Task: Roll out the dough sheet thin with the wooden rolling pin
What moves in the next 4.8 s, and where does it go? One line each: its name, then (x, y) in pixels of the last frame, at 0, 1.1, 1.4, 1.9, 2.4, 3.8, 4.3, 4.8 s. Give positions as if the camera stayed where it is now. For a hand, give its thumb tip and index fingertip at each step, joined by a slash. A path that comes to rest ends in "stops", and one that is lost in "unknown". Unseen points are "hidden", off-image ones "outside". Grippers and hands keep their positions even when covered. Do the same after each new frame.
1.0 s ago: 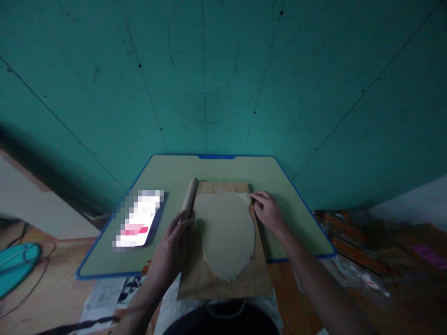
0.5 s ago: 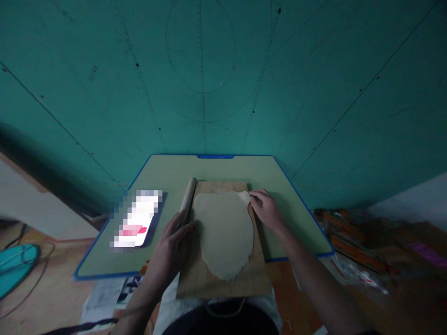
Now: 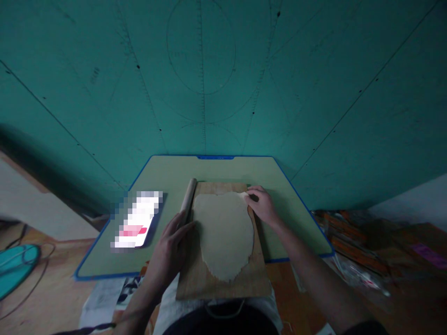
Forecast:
right hand: (245, 196)/(243, 197) (250, 195)/(245, 193) (247, 195)/(244, 195) (250, 195)/(246, 197) (254, 196)/(245, 196) (246, 214)/(240, 206) (226, 211)/(227, 197) (226, 210)/(228, 196)

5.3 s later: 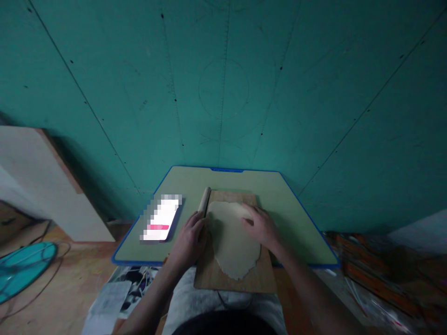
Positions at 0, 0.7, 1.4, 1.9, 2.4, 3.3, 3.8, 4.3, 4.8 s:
wooden rolling pin: (202, 210) (201, 211) (200, 212) (201, 211) (197, 209) (234, 217) (235, 206) (236, 210) (238, 206)
left hand: (204, 227)/(211, 221) (203, 228)/(203, 215) (197, 233)/(199, 221) (197, 234)/(199, 221) (190, 233)/(195, 222) (226, 216)/(224, 204) (225, 198)/(220, 195) (234, 211)/(225, 201) (230, 199)/(224, 197)
right hand: (244, 217)/(239, 205) (248, 229)/(242, 213) (257, 224)/(254, 221) (255, 218)/(253, 207) (251, 222)/(250, 208) (251, 211)/(251, 201) (250, 197)/(246, 192) (254, 206)/(251, 198) (253, 200)/(247, 199)

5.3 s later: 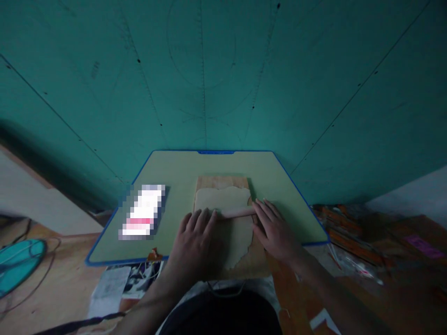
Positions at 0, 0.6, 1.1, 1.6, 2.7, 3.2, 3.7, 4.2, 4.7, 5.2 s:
wooden rolling pin: (230, 214) (223, 248) (223, 253) (224, 237) (224, 249) (225, 241) (223, 215) (227, 232) (223, 202) (217, 195)
left hand: (217, 235)/(217, 214) (196, 267)/(207, 246) (199, 259)/(208, 240) (218, 250)/(210, 221) (211, 271)/(212, 240) (216, 247)/(211, 224) (207, 202)/(203, 190) (224, 244)/(216, 217) (217, 201)/(210, 187) (209, 182)/(207, 181)
right hand: (253, 223)/(249, 203) (259, 265)/(253, 239) (254, 266)/(255, 236) (244, 239)/(245, 212) (252, 261)/(245, 233) (245, 246)/(242, 219) (236, 197)/(236, 184) (247, 222)/(243, 205) (234, 183)/(234, 177) (223, 183)/(221, 181)

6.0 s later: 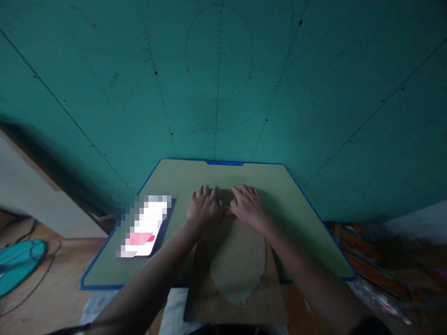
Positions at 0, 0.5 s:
left hand: (219, 200)/(217, 190) (219, 189)/(214, 185)
right hand: (234, 199)/(231, 189) (234, 189)/(232, 182)

